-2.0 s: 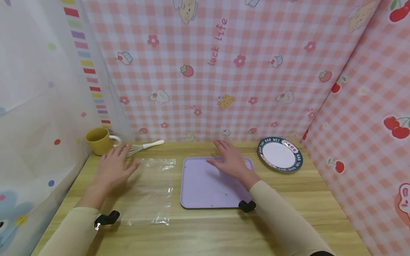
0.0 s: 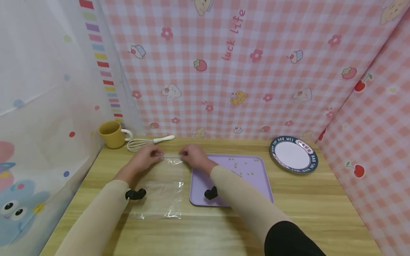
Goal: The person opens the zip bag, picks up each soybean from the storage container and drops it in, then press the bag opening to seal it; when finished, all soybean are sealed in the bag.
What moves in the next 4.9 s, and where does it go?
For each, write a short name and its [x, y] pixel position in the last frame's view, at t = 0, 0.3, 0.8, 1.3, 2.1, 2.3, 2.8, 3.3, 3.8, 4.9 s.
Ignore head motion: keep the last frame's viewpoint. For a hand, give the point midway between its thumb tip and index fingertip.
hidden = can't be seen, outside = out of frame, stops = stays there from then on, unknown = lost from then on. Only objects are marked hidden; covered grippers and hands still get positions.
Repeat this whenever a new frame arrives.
clear plastic zip bag: [160, 187] [161, 188] [162, 190] [163, 193] [162, 192] [161, 192] [158, 190] [158, 190] [158, 190] [148, 175]
left hand: [165, 155] [163, 155] [166, 157] [167, 159] [165, 155] [170, 160] [172, 158] [172, 160] [173, 161] [170, 167]
right hand: [180, 155] [180, 155] [176, 155] [177, 157] [179, 159] [179, 160] [177, 161] [177, 162] [177, 162] [182, 158]

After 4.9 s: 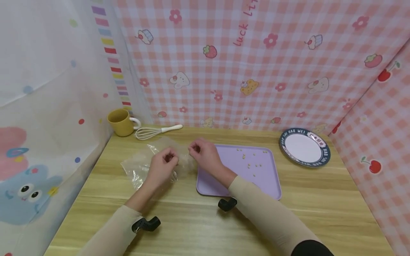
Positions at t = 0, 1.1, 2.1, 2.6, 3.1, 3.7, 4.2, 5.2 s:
clear plastic zip bag: [156, 165] [171, 159] [173, 160] [172, 158] [175, 162] [176, 164] [175, 165] [176, 167]
small yellow soybean: hidden hidden [228, 194] [228, 194] [228, 194] [228, 194] [226, 191] [223, 186]
left hand: [178, 157] [168, 163] [170, 160] [170, 159] [178, 160] [181, 161] stops
right hand: [189, 149] [199, 152] [202, 154] [206, 154] [205, 157] [226, 177] [226, 188] [222, 183]

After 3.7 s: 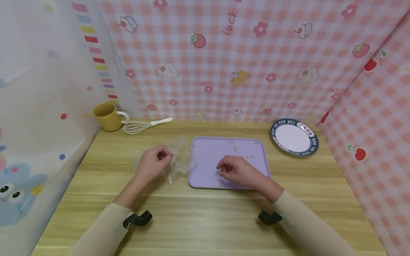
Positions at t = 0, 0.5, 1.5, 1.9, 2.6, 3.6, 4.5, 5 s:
small yellow soybean: [220, 186] [218, 184] [215, 179] [203, 166] [186, 160] hidden hidden hidden
right hand: [218, 170] [217, 181] [213, 176] [202, 164] [186, 158] [193, 145] [193, 147] [194, 144]

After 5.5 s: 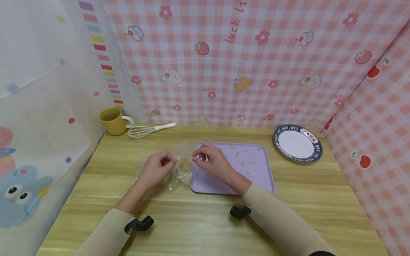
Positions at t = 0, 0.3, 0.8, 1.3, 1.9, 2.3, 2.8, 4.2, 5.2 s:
small yellow soybean: [237, 181] [237, 181] [237, 181] [237, 181] [237, 181] [237, 181] [231, 173] hidden hidden
right hand: [193, 157] [190, 158] [208, 160] [231, 172] [235, 179] [234, 179] [229, 172] [208, 158] [248, 168]

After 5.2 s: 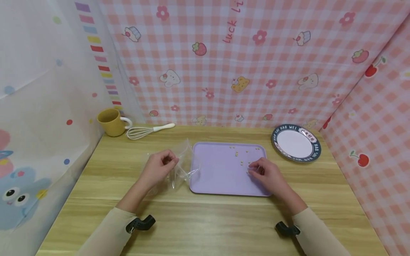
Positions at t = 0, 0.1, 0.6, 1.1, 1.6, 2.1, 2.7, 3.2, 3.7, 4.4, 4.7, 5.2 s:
small yellow soybean: [247, 172] [247, 172] [246, 172] [243, 171] [214, 162] [189, 160] hidden hidden hidden hidden hidden hidden
small yellow soybean: [242, 164] [242, 164] [242, 164] [242, 164] [242, 164] [242, 164] hidden hidden hidden [240, 165] [241, 165] [229, 161]
right hand: [246, 168] [246, 169] [244, 171] [241, 169] [214, 161] [191, 160] [206, 159] [236, 157] [239, 163] [238, 164] [239, 164] [228, 161]

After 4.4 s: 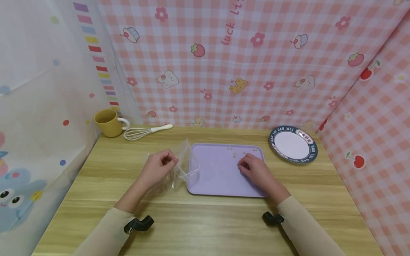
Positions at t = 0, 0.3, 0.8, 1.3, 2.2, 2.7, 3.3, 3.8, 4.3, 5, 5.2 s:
small yellow soybean: [238, 166] [239, 166] [227, 162] [194, 162] hidden hidden hidden hidden hidden hidden hidden
small yellow soybean: [240, 163] [240, 163] [240, 163] [240, 163] [240, 163] [240, 163] [239, 164] [228, 161] [203, 163] hidden hidden
right hand: [236, 165] [237, 165] [226, 162] [194, 161] [226, 156] [239, 162] [236, 162] [227, 159] [203, 161] [197, 160] [203, 160]

